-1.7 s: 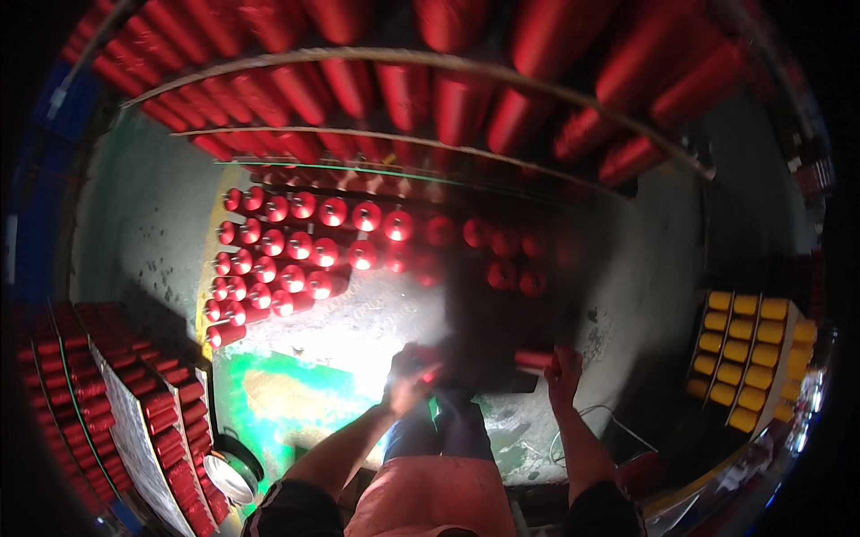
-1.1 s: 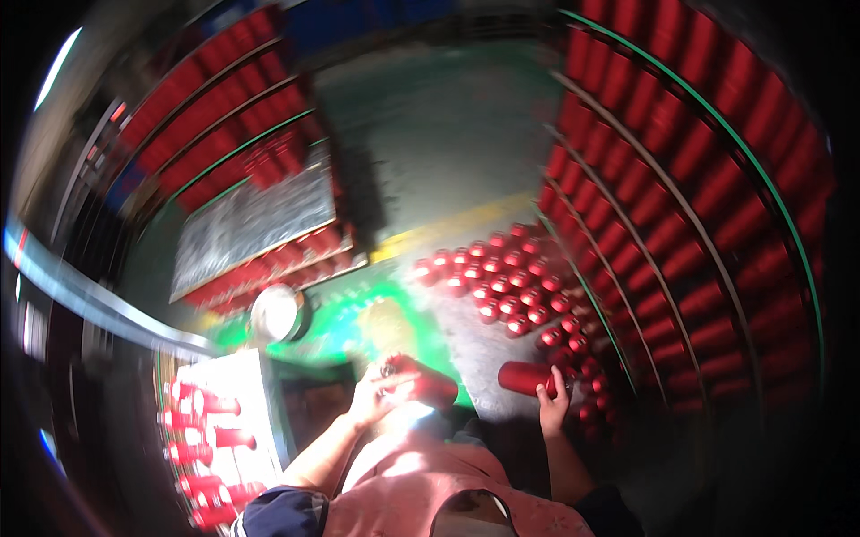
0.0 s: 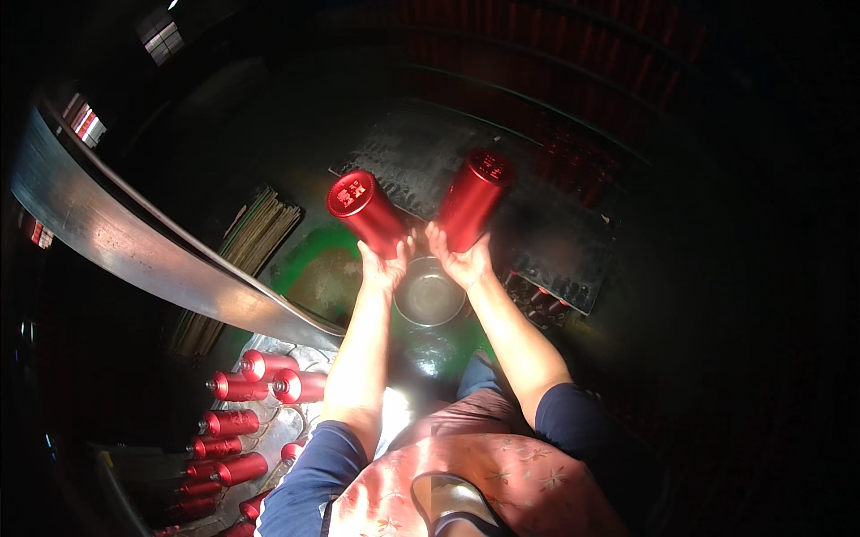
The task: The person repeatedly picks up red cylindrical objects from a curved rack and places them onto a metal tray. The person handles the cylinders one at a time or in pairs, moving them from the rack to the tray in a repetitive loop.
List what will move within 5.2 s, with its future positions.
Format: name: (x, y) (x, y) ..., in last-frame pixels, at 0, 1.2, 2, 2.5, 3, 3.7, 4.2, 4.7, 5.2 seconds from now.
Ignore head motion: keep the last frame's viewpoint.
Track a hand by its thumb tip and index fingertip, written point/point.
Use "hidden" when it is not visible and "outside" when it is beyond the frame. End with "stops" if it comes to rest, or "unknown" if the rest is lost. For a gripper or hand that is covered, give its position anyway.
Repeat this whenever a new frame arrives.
red metallic bottle: (368, 215) (382, 232) (355, 511) (282, 481) (304, 329) stops
red metallic bottle: (473, 200) (496, 229) (401, 439) (306, 447) (240, 405) stops
red metallic bottle: hidden hidden (242, 456) (242, 456) (246, 450) (248, 386) (238, 386) (226, 428) (488, 428)
left hand: (356, 233)/(396, 225) (377, 241)/(410, 235) (307, 519)/(314, 505) (281, 498)/(264, 488) (252, 455)/(231, 440) (229, 385)/(220, 378) (213, 373)/(209, 368) (182, 456)/(177, 433) (365, 447)/(381, 425)
right hand: (483, 222)/(436, 222) (491, 236)/(460, 239) (438, 379)/(422, 377) (349, 410)/(329, 397) (354, 378)/(337, 362) (477, 400)/(473, 386) (504, 528)/(512, 519) (407, 504)/(416, 469) (467, 477)/(516, 444)

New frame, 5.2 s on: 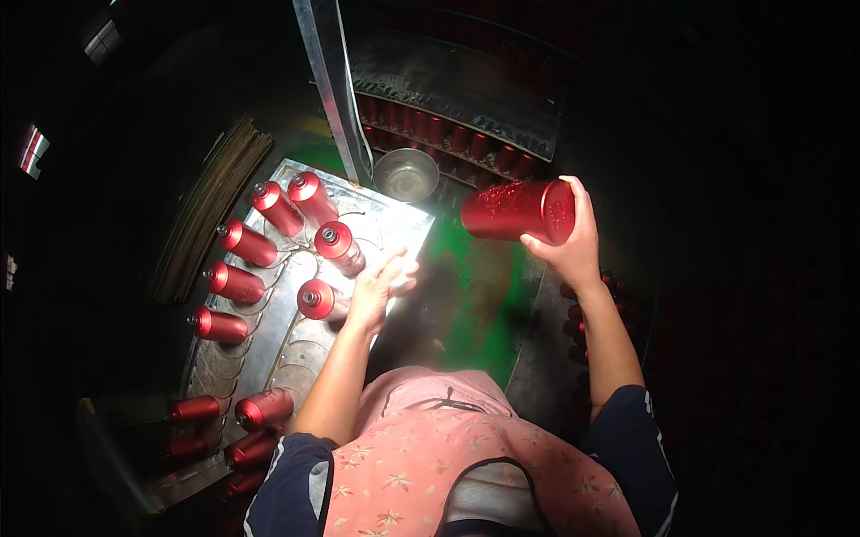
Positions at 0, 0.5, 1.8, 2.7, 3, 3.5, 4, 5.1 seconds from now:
red metallic bottle: (517, 212) (496, 212) (382, 222) hidden hidden hidden hidden hidden
red metallic bottle: hidden hidden hidden (589, 365) (589, 365) (589, 365) (587, 368) (551, 256)
red metallic bottle: hidden hidden hidden (581, 417) (581, 417) (581, 417) (574, 414) (590, 283)
left hand: (398, 261)/(403, 252) (416, 253)/(410, 250) (167, 403)/(165, 418) (596, 304)/(595, 309) (589, 352)/(588, 356) (559, 365)/(572, 368) (566, 376)/(575, 374) (523, 271)/(525, 252)
right hand: (525, 235)/(560, 178) (542, 195)/(521, 185) (483, 222)/(481, 213) (564, 392)/(567, 391) (552, 414)/(553, 414) (540, 411)/(555, 417) (552, 415)/(562, 421) (593, 298)/(605, 291)

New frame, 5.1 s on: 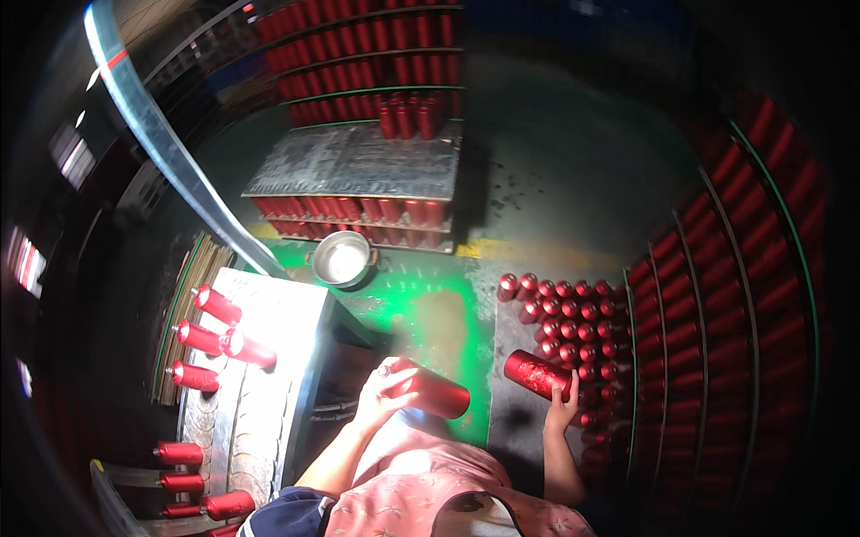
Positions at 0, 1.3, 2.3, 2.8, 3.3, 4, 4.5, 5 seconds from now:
red metallic bottle: (427, 388) (257, 179) (280, 194) (315, 311) (187, 431) (178, 462) hidden hidden
red metallic bottle: (540, 376) (299, 143) (341, 165) (398, 253) (347, 261) (196, 400) (196, 436) hidden
left hand: (416, 399)/(414, 373) (263, 201)/(285, 186) (284, 209)/(304, 197) (291, 322)/(303, 313) (180, 440)/(170, 439) (197, 479)/(191, 474) (297, 412)/(303, 406) (527, 465)/(536, 463)
right hand: (557, 385)/(575, 369) (321, 165)/(292, 172) (355, 178)/(332, 184) (408, 261)/(392, 269) (363, 250)/(346, 257) (214, 409)/(203, 405) (300, 410)/(287, 397) (507, 442)/(511, 433)

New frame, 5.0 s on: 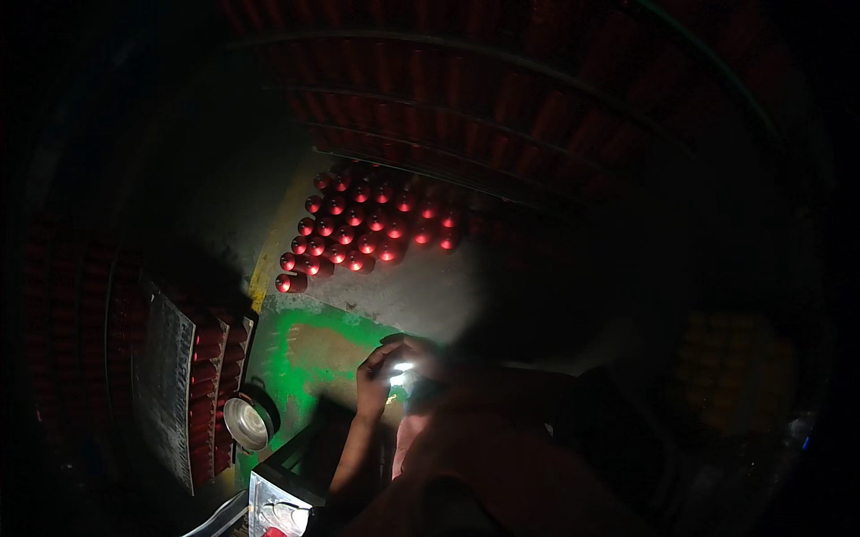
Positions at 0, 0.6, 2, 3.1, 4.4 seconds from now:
red metallic bottle: hidden (520, 254) (367, 339) (164, 494) (152, 478)
red metallic bottle: hidden (566, 251) (521, 316) (144, 412) (127, 435)
left hand: (394, 358)/(400, 344) (489, 297)/(499, 279) (392, 358)/(383, 335) (174, 506)/(171, 496) (172, 478)/(164, 465)
right hand: (393, 353)/(385, 346) (547, 302)/(557, 286) (530, 320)/(538, 298) (144, 386)/(146, 377) (142, 425)/(145, 446)

